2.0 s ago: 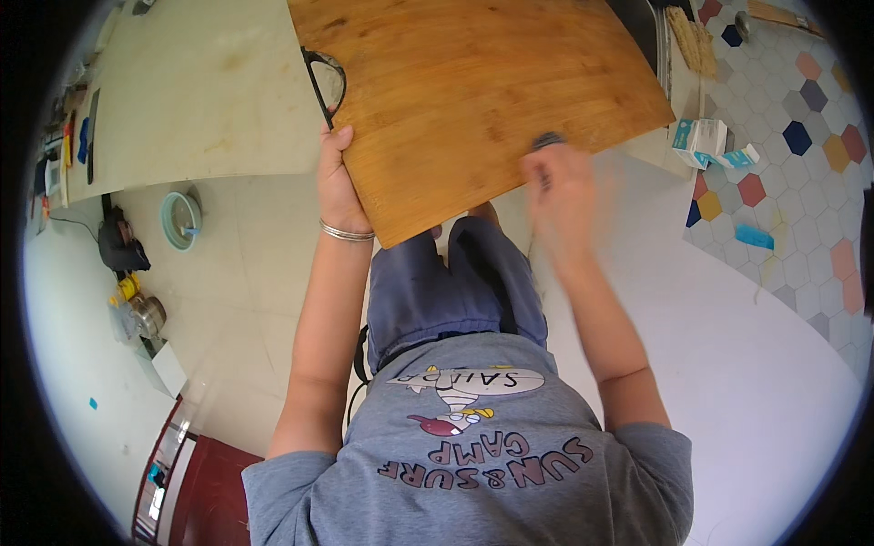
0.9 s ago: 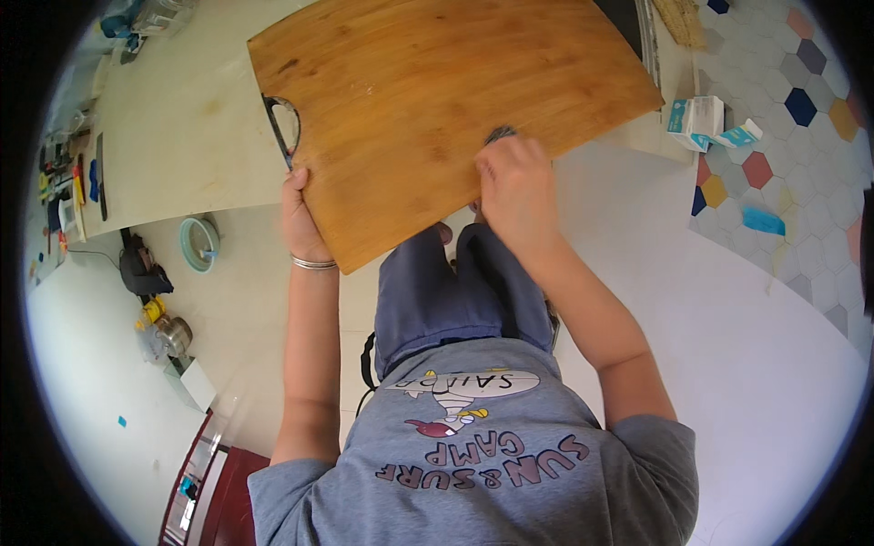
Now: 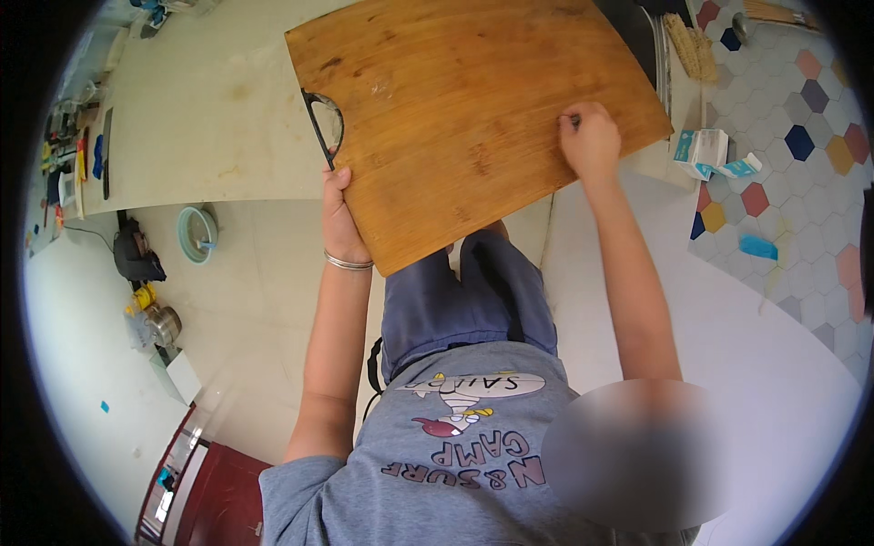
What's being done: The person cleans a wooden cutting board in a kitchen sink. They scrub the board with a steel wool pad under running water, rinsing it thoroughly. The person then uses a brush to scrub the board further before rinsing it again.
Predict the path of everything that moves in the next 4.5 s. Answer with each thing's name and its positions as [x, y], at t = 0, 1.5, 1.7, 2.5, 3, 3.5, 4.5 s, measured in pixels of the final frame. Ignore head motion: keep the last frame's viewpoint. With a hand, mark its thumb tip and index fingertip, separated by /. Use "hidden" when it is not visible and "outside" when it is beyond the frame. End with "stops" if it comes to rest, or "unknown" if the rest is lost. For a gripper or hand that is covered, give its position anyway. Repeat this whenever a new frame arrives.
wooden cutting board: [467, 112] [469, 105] [459, 108] [486, 93] [509, 82] stops
steel wool pad: [579, 123] [653, 132] [652, 130] [656, 128] [631, 139] [658, 119] [631, 51]
left hand: [345, 170]/[345, 151] [304, 183]/[303, 189] [320, 183]/[292, 188] unknown
right hand: [542, 130]/[541, 128] [641, 130]/[643, 124] [640, 132]/[642, 129] [642, 128]/[647, 130] [627, 132]/[630, 132] [643, 119]/[647, 125] [618, 55]/[621, 58]

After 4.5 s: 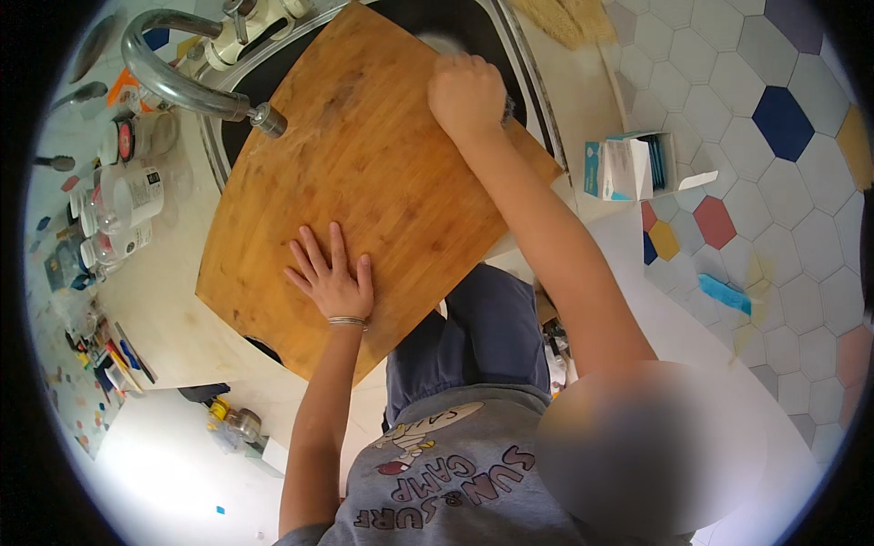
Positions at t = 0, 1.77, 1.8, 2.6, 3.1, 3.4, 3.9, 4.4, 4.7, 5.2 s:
steel wool pad: [467, 71] [511, 131] [505, 128] [407, 48] [490, 99] [529, 111] [514, 162] [527, 166] [519, 185] [546, 164]
right hand: [452, 89]/[458, 91] [481, 130]/[490, 126] [479, 127]/[488, 124] [387, 71]/[394, 68] [469, 113]/[483, 120] [502, 126]/[515, 138] [503, 160]/[516, 161] [517, 151]/[528, 162] [512, 171]/[522, 181] [526, 168]/[532, 178]

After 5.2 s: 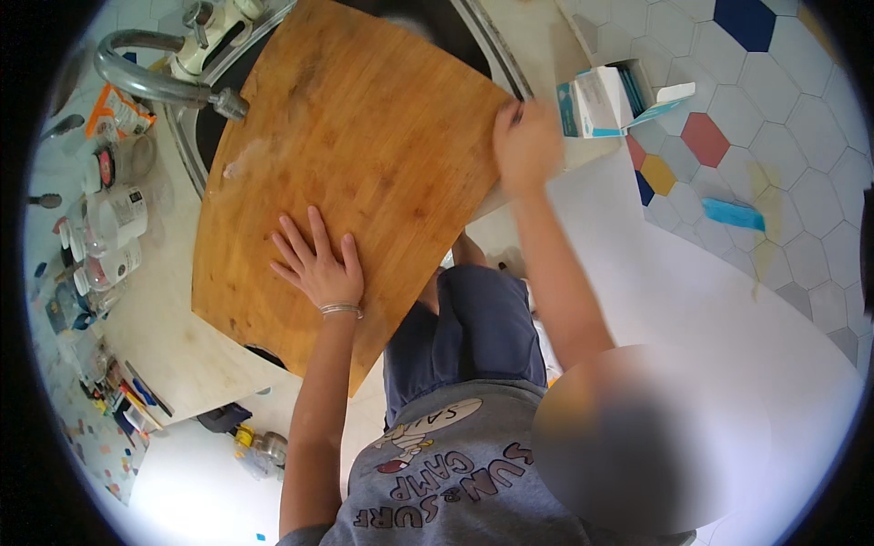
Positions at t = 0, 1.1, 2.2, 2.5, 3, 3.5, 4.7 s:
steel wool pad: [523, 116] [453, 93] [352, 13] [390, 45] [375, 46] [408, 50] [311, 36]
right hand: [503, 123]/[511, 132] [426, 83]/[442, 79] [340, 25]/[346, 17] [356, 42]/[366, 35] [347, 47]/[354, 38] [383, 52]/[395, 46] [297, 43]/[311, 33]

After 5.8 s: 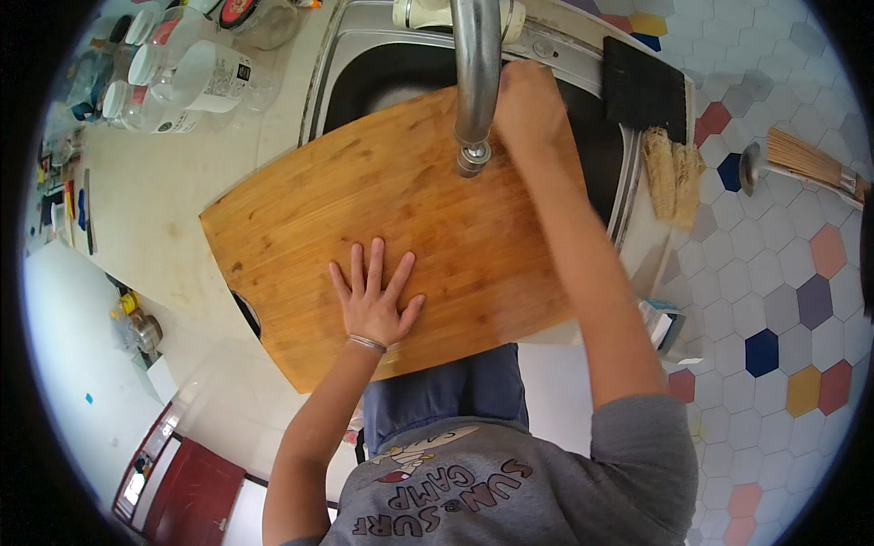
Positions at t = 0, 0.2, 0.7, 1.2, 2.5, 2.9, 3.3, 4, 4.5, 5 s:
steel wool pad: [519, 82] [569, 80] [491, 106] [563, 69] [550, 62] [550, 68] [488, 94] [514, 84] [481, 98] [425, 112]
right hand: [514, 75]/[524, 76] [558, 71]/[569, 78] [483, 86]/[496, 90] [536, 67]/[542, 76] [532, 76]/[540, 79] [536, 73]/[548, 77] [492, 86]/[497, 91] [487, 82]/[493, 84] [456, 92]/[460, 93] [415, 107]/[421, 110]

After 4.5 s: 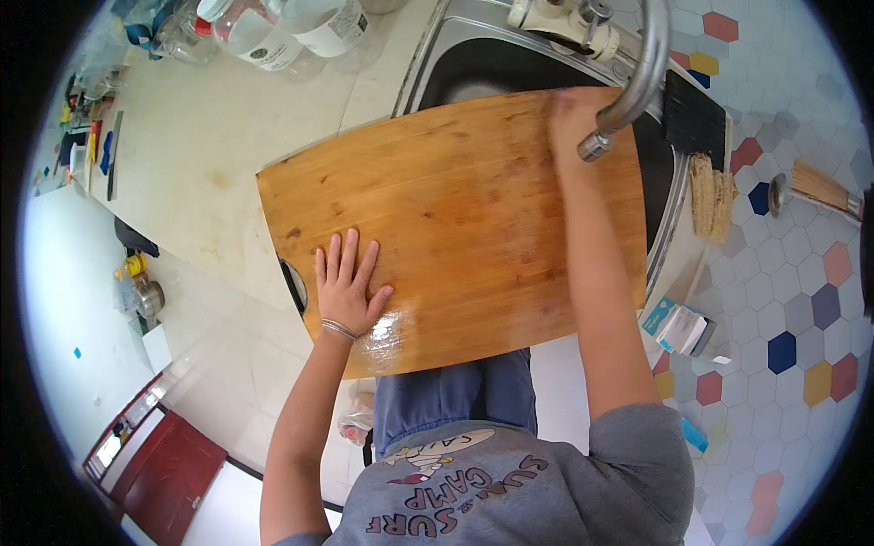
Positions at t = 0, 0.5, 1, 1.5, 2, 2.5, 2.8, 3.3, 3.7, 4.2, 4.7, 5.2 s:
steel wool pad: [571, 105] [522, 107] [514, 104] [532, 113] [383, 136] [426, 114] [366, 135] [370, 133] [297, 154] [281, 160] [321, 151] [282, 180]
left hand: [389, 285]/[372, 242] [394, 286]/[382, 244] [395, 288]/[383, 246] [396, 286]/[384, 243] [396, 287]/[381, 243] [384, 298]/[369, 256] [384, 301]/[372, 259] [386, 301]/[373, 258] [387, 300]/[375, 258] [385, 299]/[375, 263] [383, 299]/[372, 262] [371, 317]/[371, 297]
right hand: [550, 95]/[552, 97] [513, 100]/[517, 105] [518, 98]/[522, 102] [520, 102]/[524, 105] [391, 130]/[399, 134] [394, 124]/[398, 127] [365, 134]/[370, 137] [357, 143]/[358, 138] [302, 160]/[305, 160] [285, 166]/[290, 164] [322, 151]/[326, 150] [280, 198]/[282, 198]

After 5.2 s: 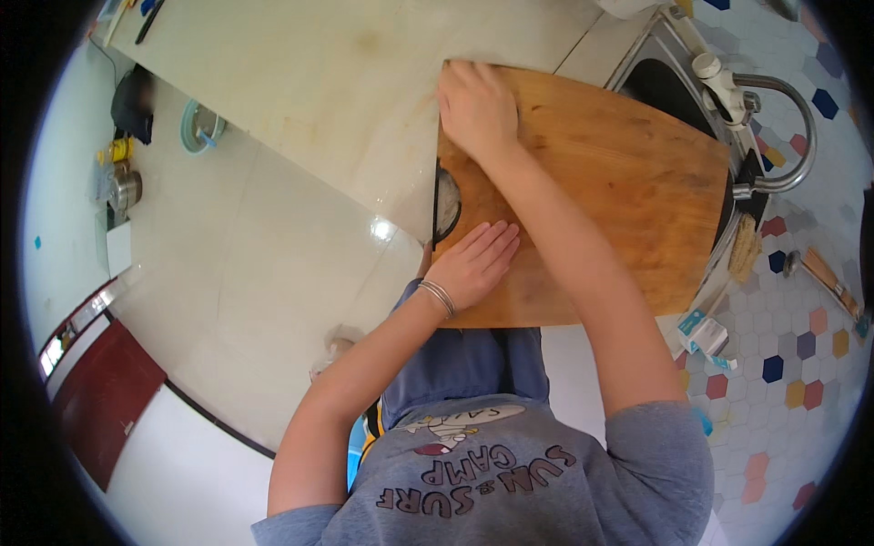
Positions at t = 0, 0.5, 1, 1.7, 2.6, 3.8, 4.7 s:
steel wool pad: [460, 82] [463, 112] [464, 159] [491, 165] [469, 155] [467, 110] [469, 57]
right hand: [444, 100]/[452, 101] [448, 134]/[456, 135] [448, 161]/[458, 164] [476, 176]/[475, 177] [455, 176]/[458, 173] [452, 128]/[457, 124] [454, 80]/[455, 78]

